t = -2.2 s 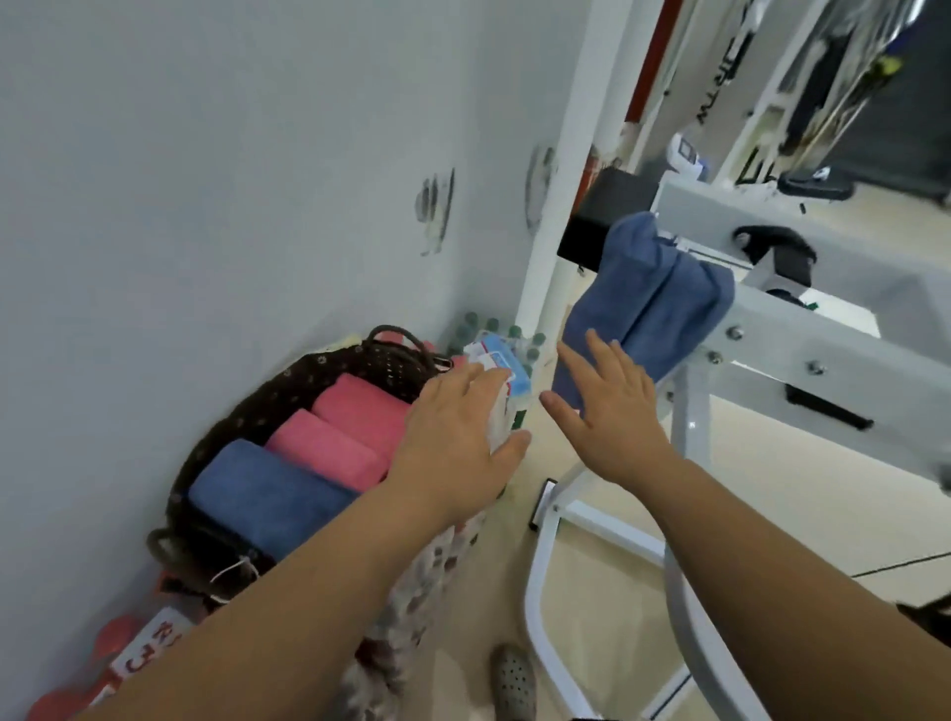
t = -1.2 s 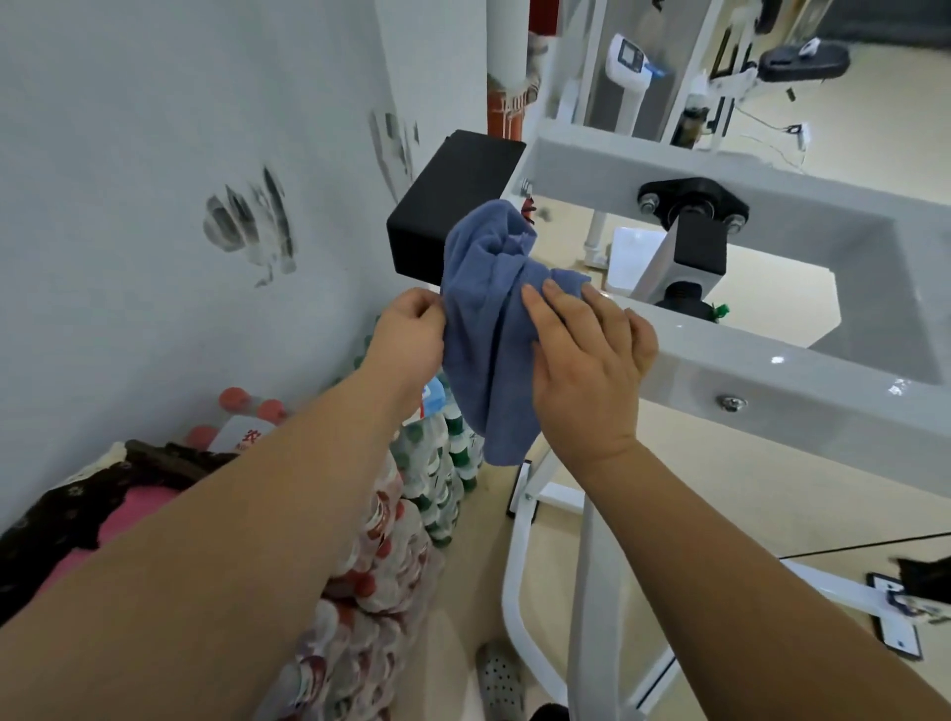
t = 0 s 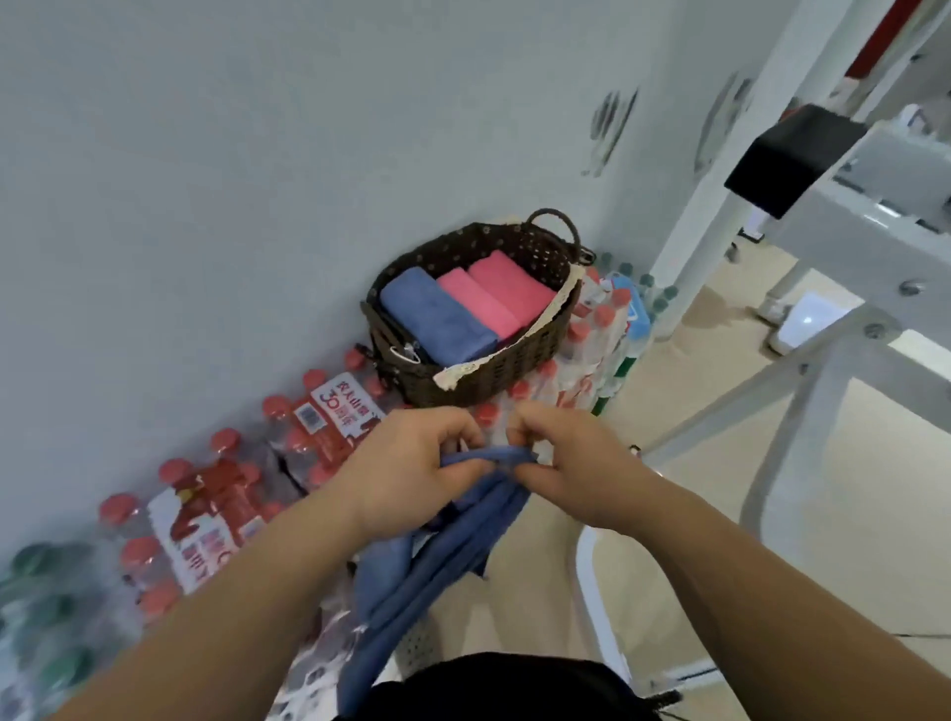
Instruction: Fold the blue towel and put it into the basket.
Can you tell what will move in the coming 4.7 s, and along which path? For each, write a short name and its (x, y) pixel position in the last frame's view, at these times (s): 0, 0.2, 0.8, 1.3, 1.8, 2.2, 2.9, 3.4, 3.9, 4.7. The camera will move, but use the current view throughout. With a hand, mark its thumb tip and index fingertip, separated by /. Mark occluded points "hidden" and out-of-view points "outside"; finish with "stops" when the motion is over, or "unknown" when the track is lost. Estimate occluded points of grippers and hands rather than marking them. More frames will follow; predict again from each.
blue towel: (438, 547) (445, 645) outside outside outside outside (208, 529) (222, 503) (179, 553) outside
left hand: (485, 462)/(480, 462) (432, 567)/(403, 593) outside outside outside outside (24, 514)/outside (249, 510)/(190, 464) (18, 695)/outside outside
right hand: (508, 464)/(522, 456) (456, 557)/(486, 546) outside outside (372, 683)/(347, 696) (381, 485)/(375, 484) (272, 364)/(269, 333) (301, 453)/(328, 388) (154, 546)/(158, 475) (53, 673)/(47, 595)

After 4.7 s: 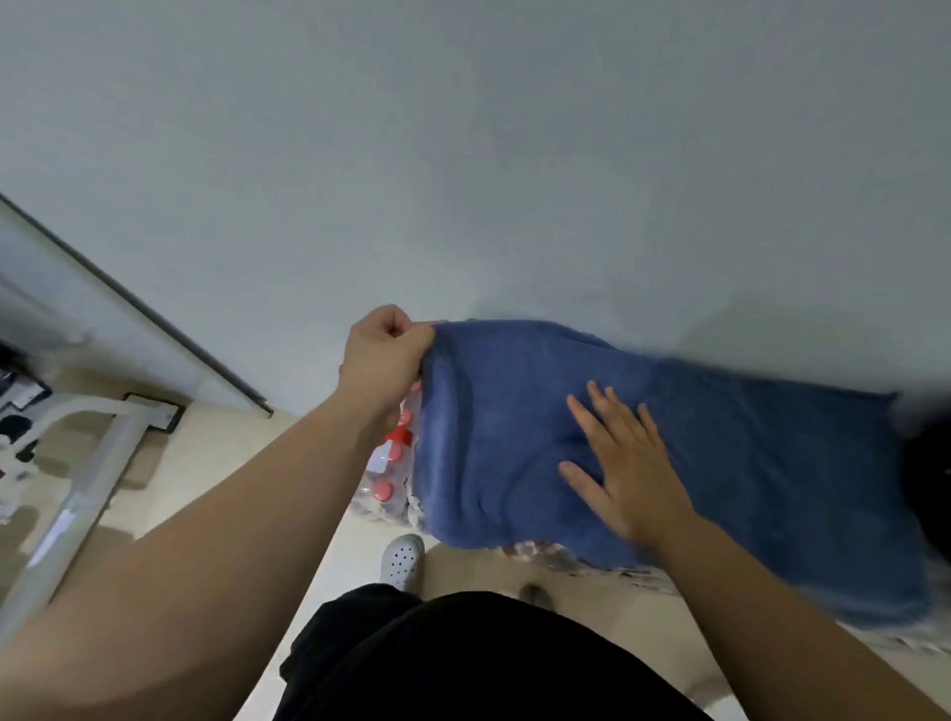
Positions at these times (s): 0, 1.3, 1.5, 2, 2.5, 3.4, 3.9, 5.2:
blue towel: (654, 453) (626, 431) (603, 425) (593, 429) (707, 471) (760, 468) (763, 493) (648, 454)
left hand: (424, 341)/(411, 347) (428, 426)/(415, 425) (403, 420)/(410, 411) (384, 449)/(385, 442) (641, 529)/(658, 507) (812, 557)/(822, 522) (713, 512)/(715, 512) (492, 500)/(475, 519)
right hand: (564, 460)/(571, 397) (512, 303)/(502, 328) (492, 279)/(473, 288) (477, 288)/(479, 297) (693, 317)/(705, 307) (806, 411)/(801, 352) (766, 424)/(772, 376) (482, 373)/(536, 324)

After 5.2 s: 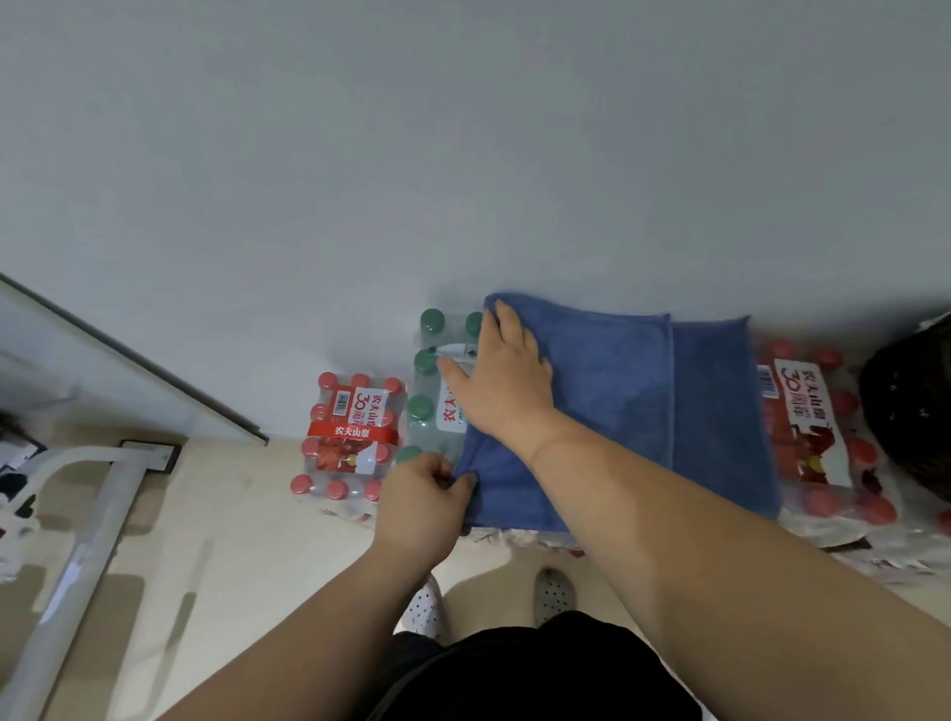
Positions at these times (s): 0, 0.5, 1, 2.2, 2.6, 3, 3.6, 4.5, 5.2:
blue towel: (609, 409) (497, 407) (498, 405) (520, 412) (521, 410) (548, 402) (558, 408) (541, 418) (546, 451)
left hand: (469, 473)/(454, 493) (361, 473)/(346, 486) (509, 449)/(486, 447) (538, 502)/(542, 503) (529, 485)/(536, 494) (618, 502)/(625, 500) (643, 503)/(648, 504) (532, 472)/(479, 408) (493, 500)/(477, 456)
right hand: (444, 354)/(492, 303) (356, 365)/(380, 312) (561, 392)/(599, 344) (559, 363)/(562, 319) (561, 341)/(559, 328) (625, 318)/(626, 272) (650, 348)/(643, 286) (558, 409)/(589, 345) (594, 479)/(607, 420)

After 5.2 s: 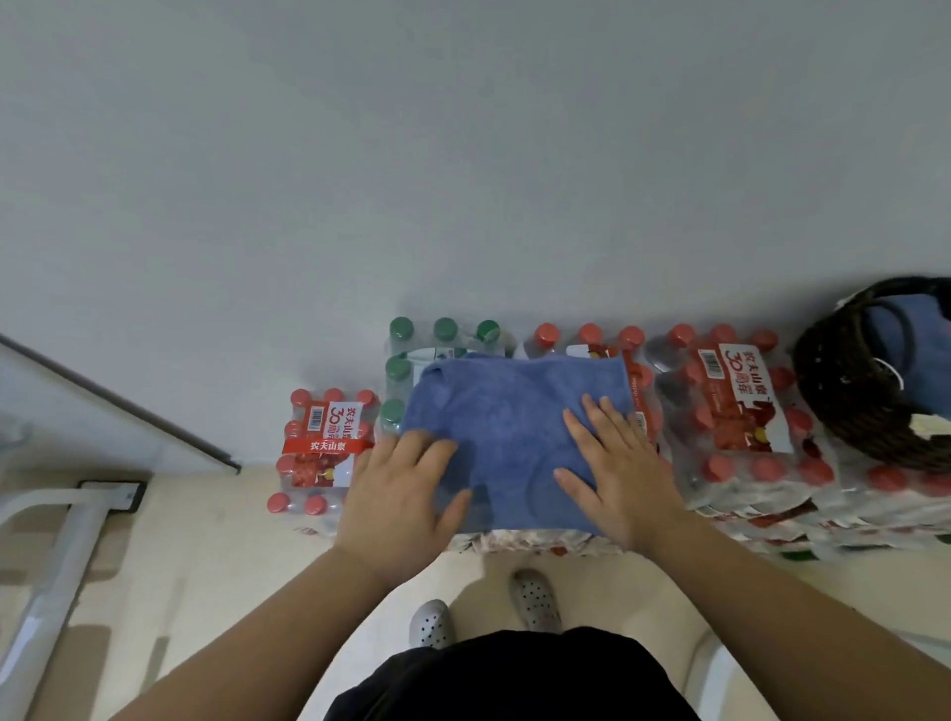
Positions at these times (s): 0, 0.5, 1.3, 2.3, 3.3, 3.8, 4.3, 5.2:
blue towel: (513, 442) (519, 446) (584, 558) outside (514, 451) (511, 417) (520, 385) (515, 428)
left hand: (465, 491)/(448, 452) (448, 377)/(440, 384) (426, 513)/(430, 509) outside (401, 364)/(407, 363) (408, 320)/(415, 318) (411, 280)/(418, 273) (392, 476)/(393, 464)
right hand: (559, 464)/(569, 410) (604, 379)/(603, 361) (737, 523)/(711, 522) outside (641, 386)/(642, 376) (612, 339)/(617, 327) (623, 292)/(626, 289) (645, 483)/(642, 476)

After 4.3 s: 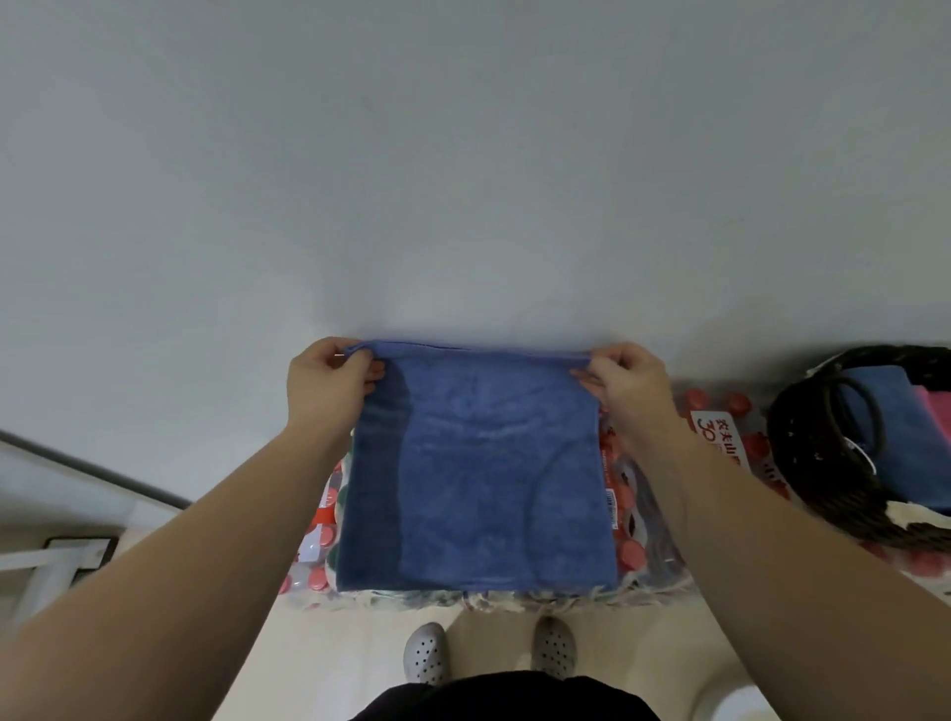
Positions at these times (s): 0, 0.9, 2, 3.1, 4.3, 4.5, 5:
blue towel: (480, 470) (476, 516) (484, 477) (480, 473) (566, 468) stops
left hand: (365, 362)/(373, 354) (344, 574)/(346, 561) (452, 469)/(417, 411) (409, 479)/(393, 429) (591, 477)/(597, 427) (608, 461)/(604, 434) (639, 491)/(598, 416)
right hand: (587, 366)/(588, 365) (614, 574)/(609, 569) (508, 469)/(545, 414) (438, 477)/(479, 417) (645, 448)/(631, 412) (655, 449)/(624, 417) (651, 444)/(609, 426)

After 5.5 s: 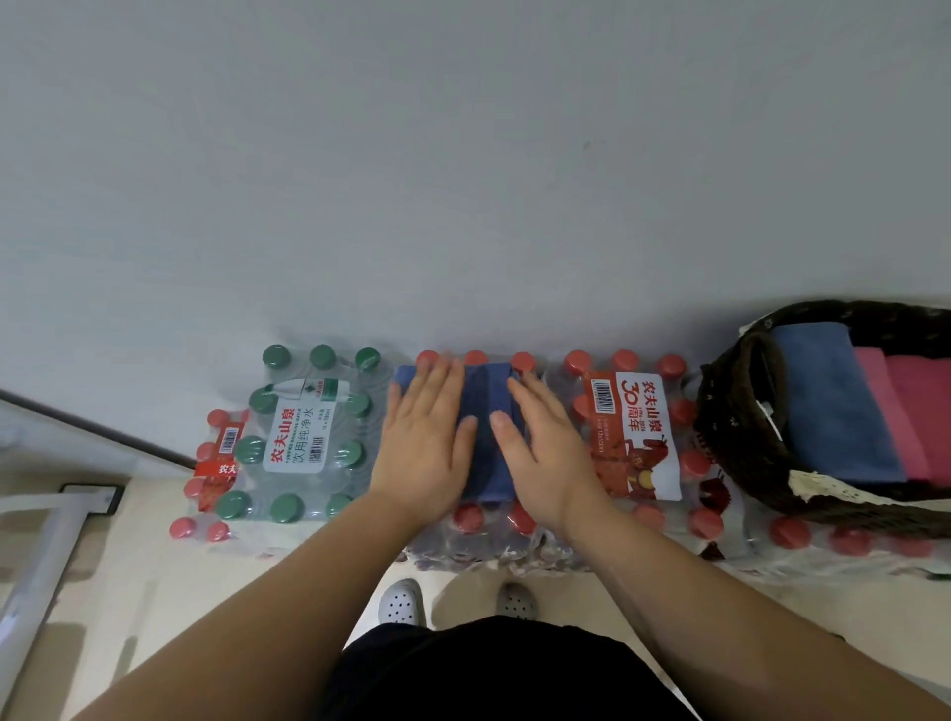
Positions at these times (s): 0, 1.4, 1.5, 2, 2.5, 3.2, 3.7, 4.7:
blue towel: (473, 428) (435, 420) (435, 419) (475, 418) (493, 428) (470, 424) (482, 418) outside
left hand: (470, 415)/(457, 361) (400, 393)/(403, 393) (406, 389)/(405, 389) (482, 409)/(464, 369) (513, 434)/(495, 362) (477, 429)/(479, 373) (489, 432)/(493, 359) outside
right hand: (496, 411)/(510, 375) (439, 420)/(470, 365) (441, 431)/(476, 369) (488, 378)/(472, 365) (505, 411)/(503, 367) (483, 443)/(494, 378) (483, 448)/(509, 375) outside

